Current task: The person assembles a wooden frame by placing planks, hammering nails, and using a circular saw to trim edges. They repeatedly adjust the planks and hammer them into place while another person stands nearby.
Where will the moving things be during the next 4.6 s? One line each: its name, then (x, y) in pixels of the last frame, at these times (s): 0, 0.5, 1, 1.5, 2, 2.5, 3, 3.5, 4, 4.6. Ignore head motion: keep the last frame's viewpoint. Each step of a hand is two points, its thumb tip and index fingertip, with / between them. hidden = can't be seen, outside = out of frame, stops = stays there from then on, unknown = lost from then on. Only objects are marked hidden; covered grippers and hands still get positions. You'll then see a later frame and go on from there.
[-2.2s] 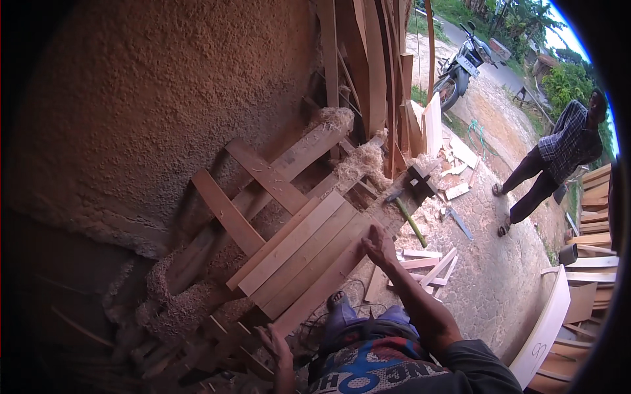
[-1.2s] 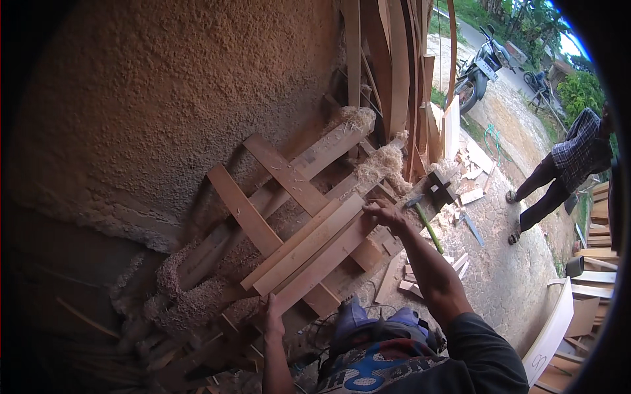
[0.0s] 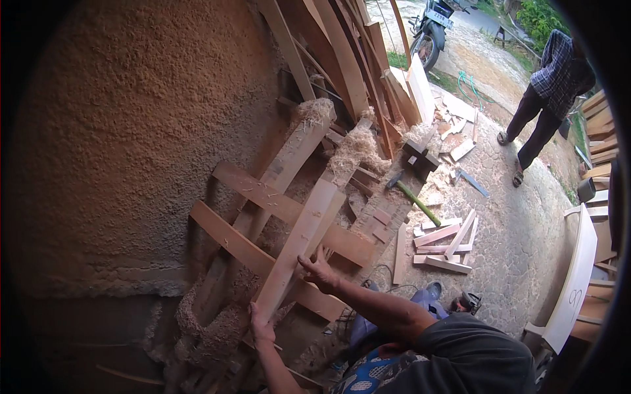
bundle of wooden planks: (300, 246) (329, 253) (503, 225) (517, 259) (528, 291) (484, 336) (467, 335) stops
left hand: (250, 307)/(259, 302) (288, 328)/(267, 316) (382, 336)/(345, 313) (448, 313)/(435, 292) (473, 318)/(476, 296) (451, 317)/(450, 301) (416, 287)/(415, 269) (418, 305)/(413, 287) (407, 264)/(400, 247) (385, 196)/(374, 186)
right hand: (299, 259)/(317, 247) (318, 256)/(309, 248) (431, 240)/(391, 232) (475, 273)/(465, 267) (484, 312)/(474, 304) (459, 346)/(455, 343) (440, 331)/(444, 348) (397, 340)/(390, 340) (444, 331)/(441, 331) (449, 254)/(449, 247)

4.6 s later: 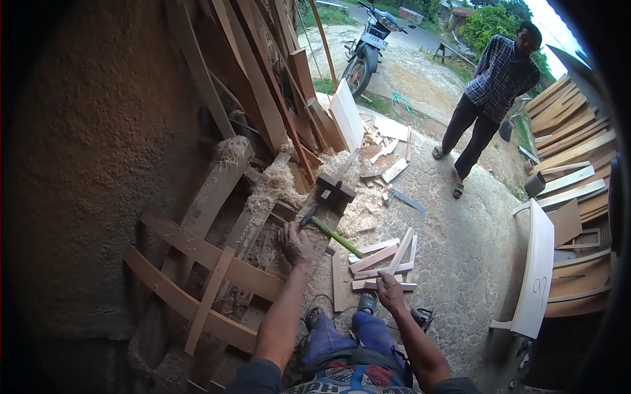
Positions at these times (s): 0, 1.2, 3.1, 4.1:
wide pale wooden panel: (346, 115) (346, 115) (378, 121) (358, 153)
green pencil: hidden (381, 225) (395, 102) (463, 81)
left hand: (301, 232)/(289, 223) (303, 228)/(279, 226) (299, 235)/(280, 237) (345, 284)/(332, 250)
right hand: (377, 281)/(377, 274) (385, 235)/(385, 228) (397, 107)/(397, 99) (464, 101)/(457, 92)

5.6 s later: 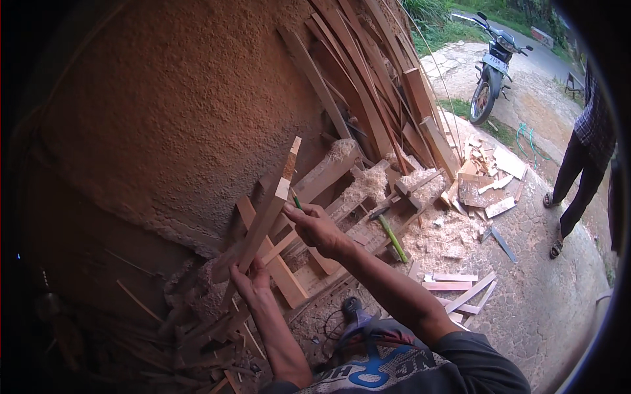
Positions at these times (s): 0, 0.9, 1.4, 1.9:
wide pale wooden panel: (264, 219) (246, 239) (274, 240) (261, 241)
green pencil: (296, 200) hidden hidden (308, 233)
left hand: (234, 258)/(238, 254) (244, 275)/(244, 270) (273, 271)/(276, 266) (272, 261)/(275, 254)
right hand: (287, 206)/(277, 215) (311, 227)/(299, 239) (326, 252)/(321, 263) (290, 236)/(290, 237)

